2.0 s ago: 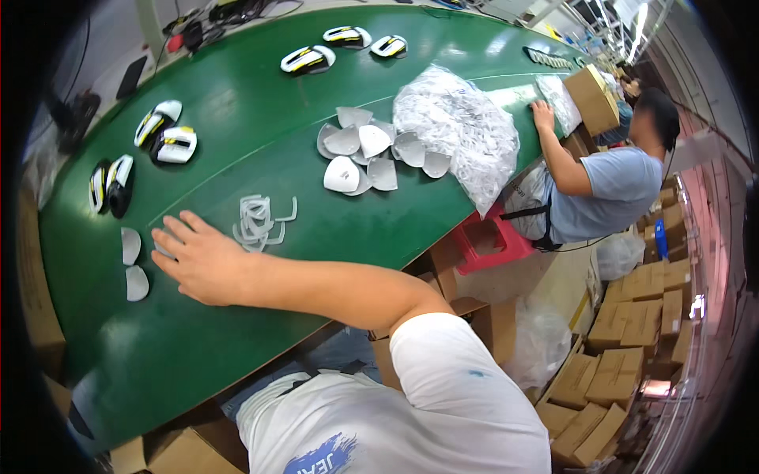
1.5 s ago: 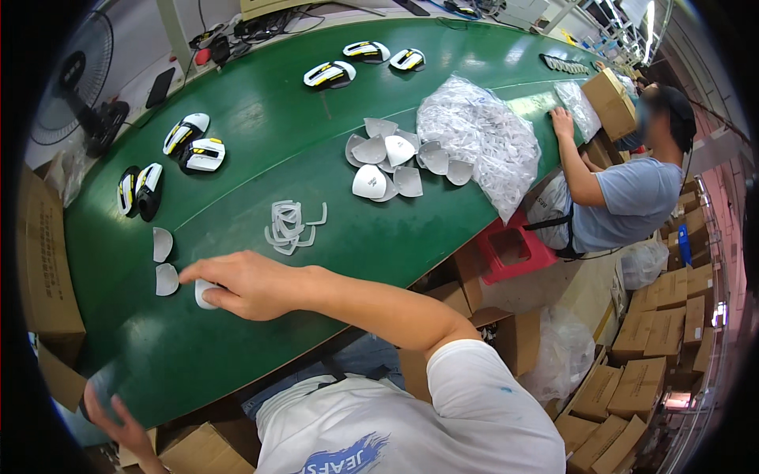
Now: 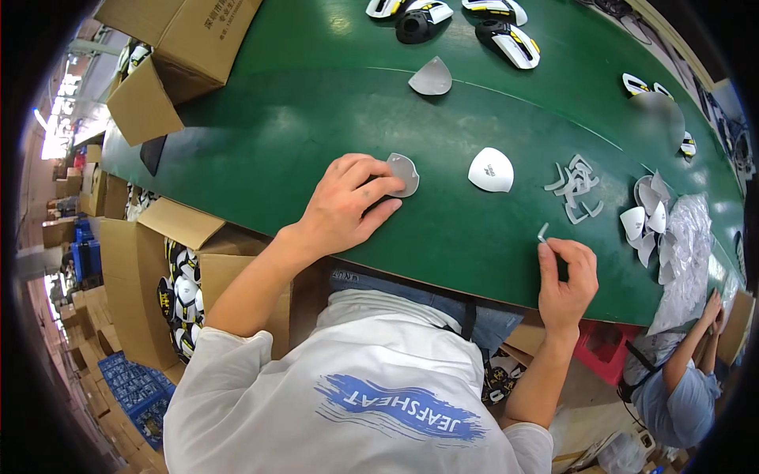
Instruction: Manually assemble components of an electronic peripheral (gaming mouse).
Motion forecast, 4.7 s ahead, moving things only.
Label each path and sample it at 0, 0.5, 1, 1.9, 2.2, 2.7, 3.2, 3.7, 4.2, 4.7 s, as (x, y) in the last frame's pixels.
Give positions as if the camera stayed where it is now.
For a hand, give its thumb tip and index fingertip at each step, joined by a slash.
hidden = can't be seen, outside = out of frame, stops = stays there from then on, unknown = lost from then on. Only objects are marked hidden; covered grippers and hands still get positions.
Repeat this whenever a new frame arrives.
white mouse shell cover with logo: (401, 175) (475, 222) (479, 248) (513, 191) stops
black, white and yellow mouse body: (422, 20) (422, 20) (422, 20) (365, 149) (375, 162) (475, 245) (472, 250) (456, 246) (467, 246) (472, 249)
translucent grey bent plastic strip: (543, 232) (553, 218) (553, 218) (553, 218) (553, 218) (559, 214) (497, 248) hidden hidden hidden
translucent grey bent plastic strip: hidden hidden hidden hidden hidden hidden hidden (531, 235) (552, 242) (571, 249)
left hand: (390, 199)/(398, 184) (445, 208)/(454, 203) (457, 155)/(461, 147) (364, 161)/(369, 99) (345, 169)/(398, 151) (464, 273)/(505, 214) (458, 272)/(492, 222) (446, 266)/(479, 219) (452, 265)/(486, 218) (457, 267)/(490, 219)
right hand: (544, 246)/(551, 243) (474, 250)/(501, 214) (469, 254)/(491, 228) (497, 190)/(521, 211) (571, 224)/(576, 224) (558, 229)/(564, 229) (492, 259)/(501, 256) (494, 260)/(499, 242) (549, 249)/(555, 233) (584, 245)/(591, 232)

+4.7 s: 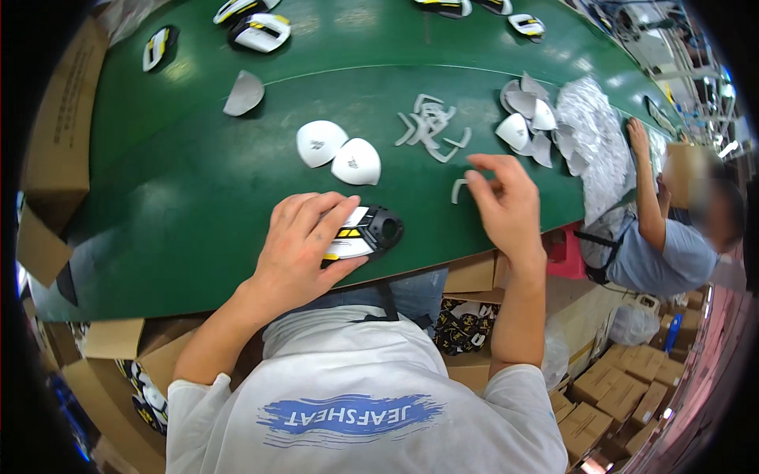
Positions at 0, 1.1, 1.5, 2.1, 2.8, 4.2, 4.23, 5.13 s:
white mouse shell cover with logo: (356, 162) (356, 162) (356, 162) (356, 162) (395, 193) (375, 243) (376, 235) (390, 285)
black, white and yellow mouse body: (358, 233) (359, 235) (359, 236) (366, 235) (353, 241) (366, 232) (369, 228) (367, 281)
translucent grey bent plastic strip: (457, 187) (402, 216) (379, 228) hidden hidden hidden hidden hidden
right hand: (469, 177)/(471, 161) (391, 247)/(377, 221) (423, 248)/(380, 239) (408, 192)/(397, 161) (398, 214)/(394, 170) (381, 139)/(389, 86) (382, 128)/(387, 75) (393, 305)/(384, 266)

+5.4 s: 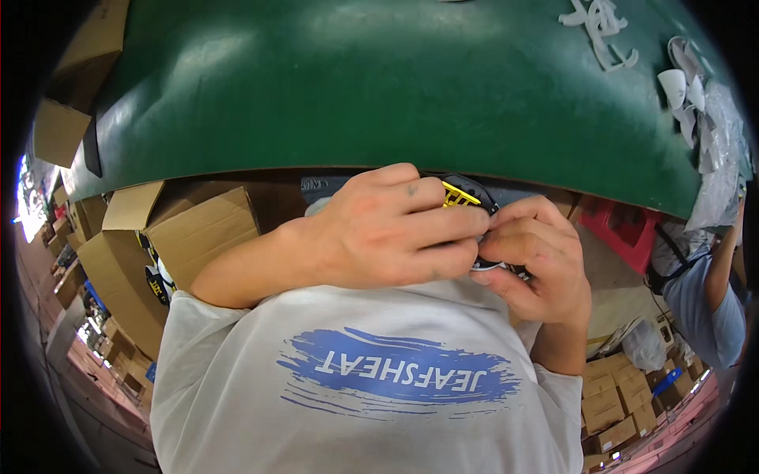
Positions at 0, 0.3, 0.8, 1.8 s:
white mouse shell cover with logo: (486, 264) (449, 303) hidden hidden
black, white and yellow mouse body: (465, 204) (443, 272) (443, 284) (434, 265)
left hand: (446, 246)/(450, 246) (421, 303)/(424, 289) (429, 317)/(427, 295) (426, 317)/(422, 297)
right hand: (471, 276)/(483, 250) (445, 319)/(460, 300) (442, 322)/(460, 309) (435, 313)/(446, 302)

